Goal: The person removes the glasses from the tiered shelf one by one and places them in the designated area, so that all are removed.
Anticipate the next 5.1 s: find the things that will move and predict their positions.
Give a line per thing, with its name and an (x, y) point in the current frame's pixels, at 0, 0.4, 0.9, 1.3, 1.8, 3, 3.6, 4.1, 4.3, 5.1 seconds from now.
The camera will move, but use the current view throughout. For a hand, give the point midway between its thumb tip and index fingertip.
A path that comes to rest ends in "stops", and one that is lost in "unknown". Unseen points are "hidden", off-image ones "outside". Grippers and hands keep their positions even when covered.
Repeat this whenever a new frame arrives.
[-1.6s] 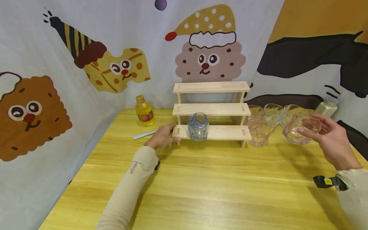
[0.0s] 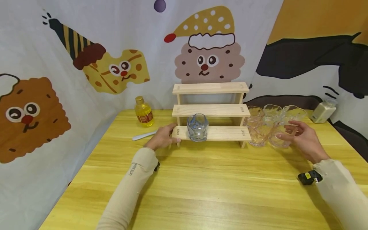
blue-gray faceted glass: (198, 128) (198, 128) (198, 128) (198, 128) (198, 128) (198, 127) (198, 127) (204, 127) (209, 127) (232, 126)
right hand: (285, 128) (284, 128) (285, 121) (275, 116) (248, 121) (199, 123) (197, 122) (202, 121) (208, 121) (232, 119)

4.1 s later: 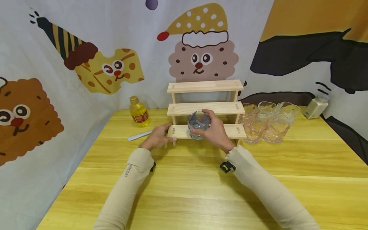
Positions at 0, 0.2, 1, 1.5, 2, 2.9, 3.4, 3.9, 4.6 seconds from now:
blue-gray faceted glass: (199, 125) (205, 125) (227, 124) (246, 120) (268, 118) (308, 114) (315, 115) (308, 125) (300, 131)
right hand: (197, 120) (203, 120) (227, 117) (246, 113) (271, 109) (315, 104) (327, 106) (317, 115) (305, 123)

